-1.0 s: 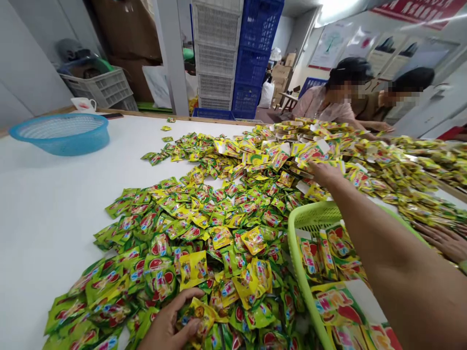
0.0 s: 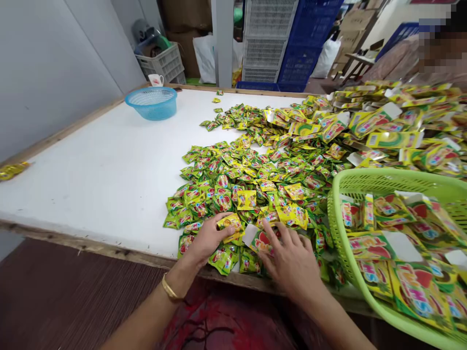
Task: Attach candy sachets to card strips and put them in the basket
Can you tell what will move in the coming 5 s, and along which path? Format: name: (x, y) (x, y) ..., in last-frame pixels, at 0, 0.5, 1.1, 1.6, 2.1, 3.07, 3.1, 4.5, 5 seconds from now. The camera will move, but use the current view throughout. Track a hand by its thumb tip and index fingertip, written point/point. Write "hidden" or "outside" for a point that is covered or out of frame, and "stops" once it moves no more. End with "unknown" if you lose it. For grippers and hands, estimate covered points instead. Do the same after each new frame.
yellow-green watermelon candy card box: (263, 239) (258, 240) (255, 240) (252, 237) (253, 233) (267, 236) (269, 236) (368, 209) (368, 209)
bunch of yellow candy sachets: (231, 227) (232, 225) (238, 230) (244, 229) (251, 218) hidden hidden hidden hidden
left hand: (239, 227)/(235, 215) (238, 226)/(237, 213) (244, 225)/(251, 223) (246, 225)/(247, 231) (251, 222)/(256, 217) (274, 234)/(278, 231) (277, 235)/(280, 232) (247, 241)/(252, 236) unknown
right hand: (264, 247)/(262, 222) (253, 250)/(252, 221) (251, 244)/(250, 218) (249, 242)/(252, 215) (252, 239)/(260, 213) (262, 236)/(278, 208) (264, 236)/(278, 208) (297, 196)/(293, 183) (313, 138)/(316, 132)

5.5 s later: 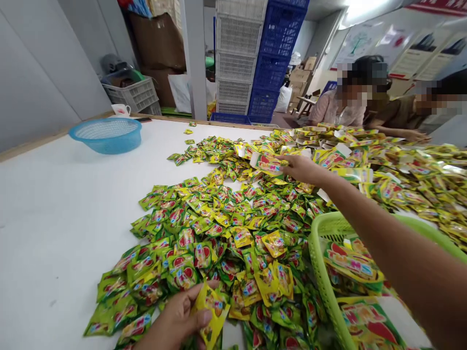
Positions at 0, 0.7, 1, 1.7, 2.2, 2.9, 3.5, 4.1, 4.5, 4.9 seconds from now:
yellow-green watermelon candy card box: (269, 163) (225, 311) (231, 325) (209, 334) (210, 342) outside outside outside (212, 343) (212, 342)
bunch of yellow candy sachets: (210, 312) (183, 323) (178, 338) (178, 302) (191, 320) (198, 325) (195, 324) (196, 320) (202, 321) hidden
left hand: (215, 313)/(218, 297) (193, 330)/(194, 307) (194, 338)/(188, 317) (188, 300)/(183, 291) (204, 326)/(212, 318) (208, 328)/(219, 328) (203, 332)/(214, 328) (204, 326)/(207, 311) (207, 335)/outside (207, 333)/(210, 341)
right hand: (280, 171)/(277, 165) (239, 329)/(234, 304) (247, 322)/(235, 299) (206, 345)/(204, 304) (203, 349)/(204, 306) outside/(212, 319) outside/(207, 319) outside/(207, 318) (203, 349)/(216, 303) outside/(214, 305)

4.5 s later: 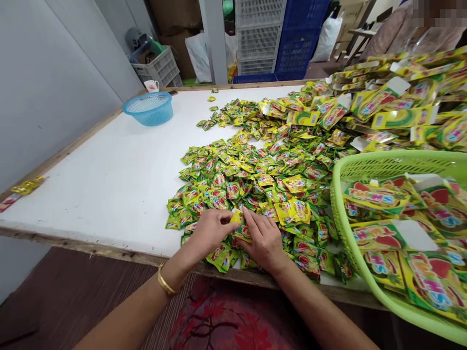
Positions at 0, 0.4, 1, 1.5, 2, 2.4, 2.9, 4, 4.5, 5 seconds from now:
yellow-green watermelon candy card box: (243, 232) (243, 232) (239, 220) (429, 219) stops
yellow-green watermelon candy card box: hidden hidden hidden hidden hidden hidden hidden hidden (396, 122) (376, 103)
bunch of green and yellow candy sachets: hidden hidden hidden hidden hidden (260, 212) (248, 217) (266, 202) (263, 202) (261, 202)
left hand: (239, 224)/(226, 230) (239, 223)/(242, 228) (255, 232)/(251, 227) (223, 251)/(227, 236) (218, 217)/(211, 223) (264, 225)/(262, 215) (250, 224)/(251, 205) (270, 198)/(252, 209) unknown
right hand: (237, 235)/(245, 207) (237, 235)/(243, 208) (237, 235)/(245, 207) (356, 202)/(422, 171) (270, 227)/(266, 214) (281, 225)/(274, 216) (281, 225)/(275, 213) (285, 187)/(285, 190) (372, 135)/(378, 129) (362, 131)/(368, 119)

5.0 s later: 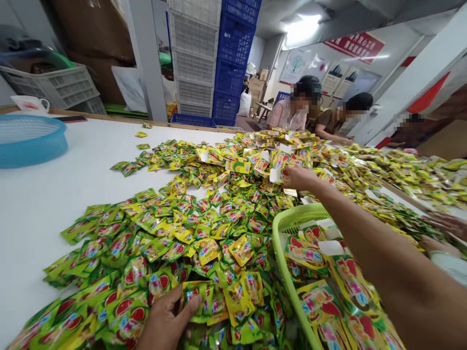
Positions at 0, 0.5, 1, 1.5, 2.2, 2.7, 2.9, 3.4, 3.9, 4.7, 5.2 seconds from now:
yellow-green watermelon candy card box: (285, 163) (218, 302) (202, 318) (198, 323) (201, 323) (248, 296) (303, 236) (295, 261) stops
yellow-green watermelon candy card box: hidden hidden hidden hidden hidden hidden hidden (279, 165) (275, 200) outside outside
bunch of green and yellow candy sachets: (203, 302) (160, 299) (167, 327) (171, 326) hidden hidden hidden hidden hidden hidden hidden
bunch of green and yellow candy sachets: hidden hidden hidden hidden hidden hidden hidden hidden (203, 257) (198, 312) outside
left hand: (201, 293)/(190, 314) (160, 293)/(150, 308) (170, 328)/(172, 331) (176, 331)/outside outside/(207, 347) outside/(242, 309) (209, 340)/(219, 306) (180, 300)/(190, 280) (216, 280)/(215, 270) (199, 311)/(194, 309) outside
right hand: (282, 185)/(283, 175) (214, 336)/(206, 290) (194, 345)/(189, 302) outside/(188, 311) outside/(193, 315) (258, 321)/(264, 277) (303, 249)/(315, 223) (268, 186)/(267, 173) unknown

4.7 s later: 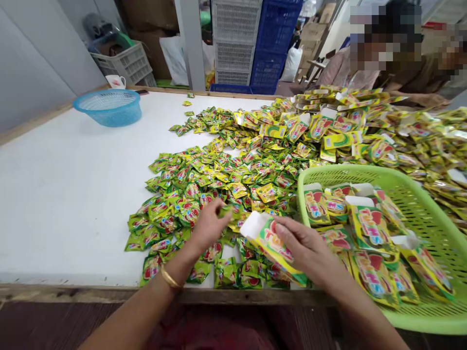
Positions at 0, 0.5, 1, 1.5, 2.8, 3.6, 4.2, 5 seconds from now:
yellow-green watermelon candy card box: (273, 245) (232, 244) (225, 248) (225, 247) (232, 244) (337, 204) stops
bunch of green and yellow candy sachets: (232, 215) (209, 235) (206, 227) (211, 234) hidden hidden hidden hidden
bunch of yellow candy sachets: hidden hidden hidden hidden hidden (237, 216) (229, 274) (218, 267)
left hand: (233, 215)/(229, 213) (209, 238)/(209, 231) (208, 228)/(205, 221) (213, 239)/(217, 243) (233, 232)/(237, 233) (234, 213)/(235, 213) (228, 272)/(229, 267) (212, 271)/(219, 273)
right hand: (272, 227)/(260, 223) (227, 251)/(226, 227) (219, 253)/(218, 226) (219, 252)/(220, 225) (234, 247)/(245, 219) (342, 223)/(354, 200) (264, 258)/(258, 245) (239, 251)/(239, 258)

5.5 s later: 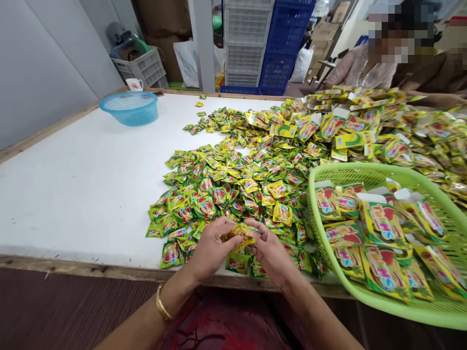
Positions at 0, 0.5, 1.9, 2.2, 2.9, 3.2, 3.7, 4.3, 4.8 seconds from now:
yellow-green watermelon candy card box: (309, 128) (309, 128) (328, 121) (309, 137) (256, 225) (255, 226) (251, 231) stops
bunch of yellow candy sachets: (243, 236) (244, 240) hidden hidden (229, 221) (231, 224) (232, 222) (236, 218) (240, 219)
right hand: (247, 232)/(247, 229) (250, 228)/(249, 239) (328, 143)/(330, 132) (311, 134)/(317, 120) (254, 231)/(266, 210) (253, 233)/(249, 213) (245, 237)/(243, 215) stops

